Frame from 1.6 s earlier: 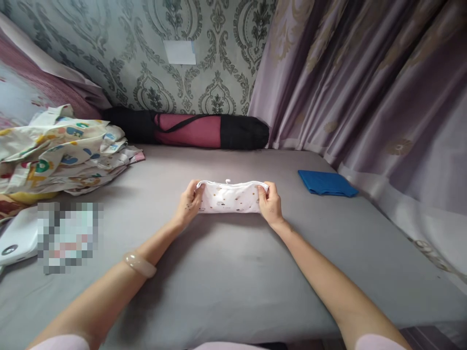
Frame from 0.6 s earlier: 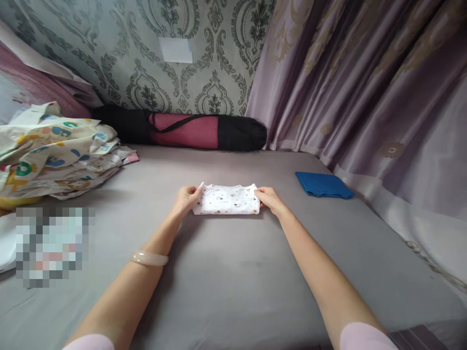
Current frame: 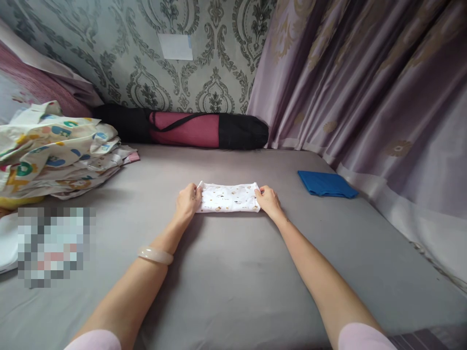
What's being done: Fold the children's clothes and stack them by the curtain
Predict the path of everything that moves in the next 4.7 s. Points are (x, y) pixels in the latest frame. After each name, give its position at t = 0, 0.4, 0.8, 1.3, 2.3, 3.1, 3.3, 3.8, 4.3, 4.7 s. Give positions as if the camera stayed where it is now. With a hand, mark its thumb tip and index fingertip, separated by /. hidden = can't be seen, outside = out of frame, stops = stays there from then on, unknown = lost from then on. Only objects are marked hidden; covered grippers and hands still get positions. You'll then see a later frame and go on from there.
left hand: (200, 189)/(199, 191) (194, 188)/(192, 190) (222, 198)/(227, 193) (221, 199)/(212, 188) (210, 195)/(199, 187) (192, 191)/(198, 185) (197, 190)/(200, 187) (197, 192)/(200, 184) (197, 193)/(201, 188) (195, 192)/(201, 188)
right hand: (256, 191)/(257, 192) (262, 192)/(261, 197) (228, 197)/(222, 190) (227, 200)/(229, 190) (250, 196)/(251, 188) (244, 194)/(247, 184) (240, 199)/(245, 188) (231, 197)/(231, 186) (222, 200)/(222, 191) (207, 201)/(209, 189)

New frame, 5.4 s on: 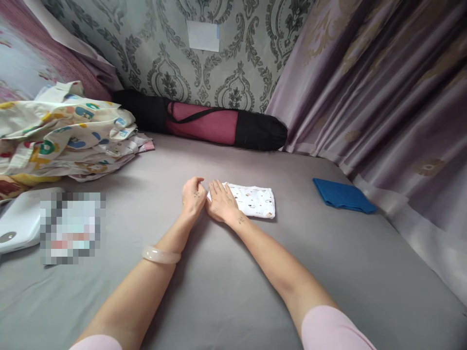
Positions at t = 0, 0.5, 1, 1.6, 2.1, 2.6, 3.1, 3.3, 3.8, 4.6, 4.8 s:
small white garment with tiny prints: (242, 200) (242, 200) (242, 200) (244, 201) (241, 200) (247, 199) (257, 179) (254, 188) (250, 201) (244, 205) (244, 205)
left hand: (199, 184)/(204, 180) (205, 186)/(210, 181) (223, 191)/(225, 189) (224, 185)/(224, 185) (225, 184)/(226, 184) (233, 181)/(230, 181) (229, 167)/(231, 166) (228, 177)/(229, 180) (225, 207)/(227, 209) (236, 197)/(243, 194) (236, 197)/(238, 194)
right hand: (206, 195)/(210, 183) (210, 199)/(211, 187) (245, 196)/(245, 189) (266, 195)/(256, 186) (265, 192)/(256, 183) (267, 188)/(260, 185) (282, 176)/(277, 176) (281, 190)/(271, 189) (281, 218)/(269, 218) (239, 207)/(238, 190) (240, 208)/(240, 190)

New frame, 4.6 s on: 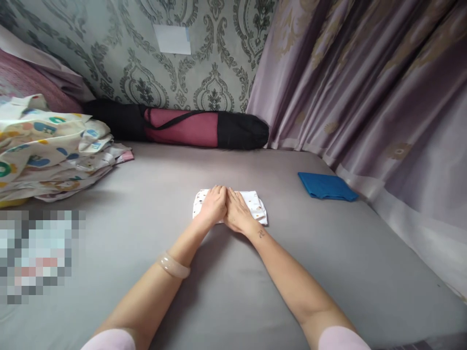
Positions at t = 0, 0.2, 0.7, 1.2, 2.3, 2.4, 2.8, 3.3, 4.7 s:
left hand: (220, 199)/(228, 195) (221, 199)/(223, 196) (226, 201)/(210, 189) (215, 195)/(206, 188) (202, 190)/(202, 187) (198, 188)/(200, 186) (190, 182)/(189, 177) (190, 183)/(189, 178) (207, 201)/(195, 204)
right hand: (224, 210)/(222, 192) (225, 210)/(224, 192) (233, 204)/(242, 192) (241, 200)/(253, 191) (222, 205)/(223, 191) (221, 205)/(222, 192) (211, 202)/(212, 190) (204, 203)/(208, 190) (260, 199)/(262, 206)

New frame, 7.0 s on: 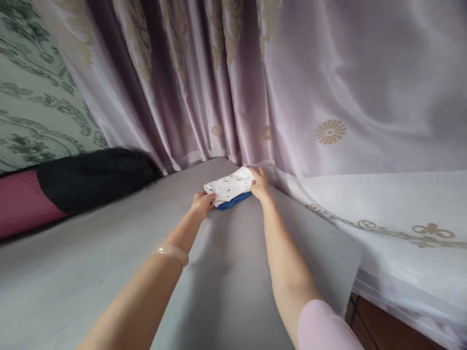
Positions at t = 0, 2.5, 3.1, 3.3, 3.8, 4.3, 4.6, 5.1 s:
small white garment with tiny prints: (229, 185) (90, 284) stops
right hand: (255, 182)/(249, 169) (191, 244)/(188, 223) (185, 246)/(188, 231) (184, 246)/(188, 232) outside outside outside/(57, 347) outside/(68, 342)

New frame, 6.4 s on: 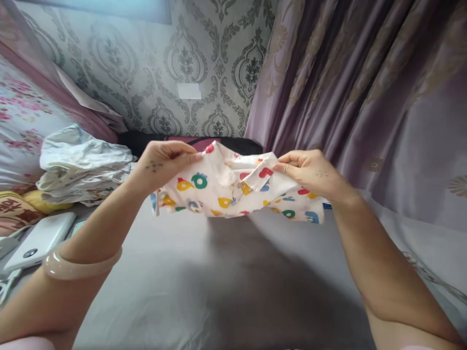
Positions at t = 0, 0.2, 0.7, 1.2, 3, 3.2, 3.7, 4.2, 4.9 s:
child's shirt with colorful letters: (233, 190) (234, 178) (233, 178) (227, 172) (239, 240) (230, 247) (228, 257) (226, 236) (224, 235)
left hand: (201, 157)/(197, 159) (185, 119)/(186, 115) (198, 129)/(200, 133) (189, 96)/(190, 99) (166, 131)/(169, 130) (204, 172)/(202, 174) (213, 190)/(212, 193) (208, 182)/(211, 183) (190, 185)/(182, 191)
right hand: (273, 164)/(273, 167) (282, 138)/(277, 136) (289, 122)/(283, 126) (292, 111)/(284, 114) (285, 143)/(277, 144) (263, 172)/(260, 173) (254, 193)/(253, 195) (250, 188)/(248, 188) (264, 188)/(266, 195)

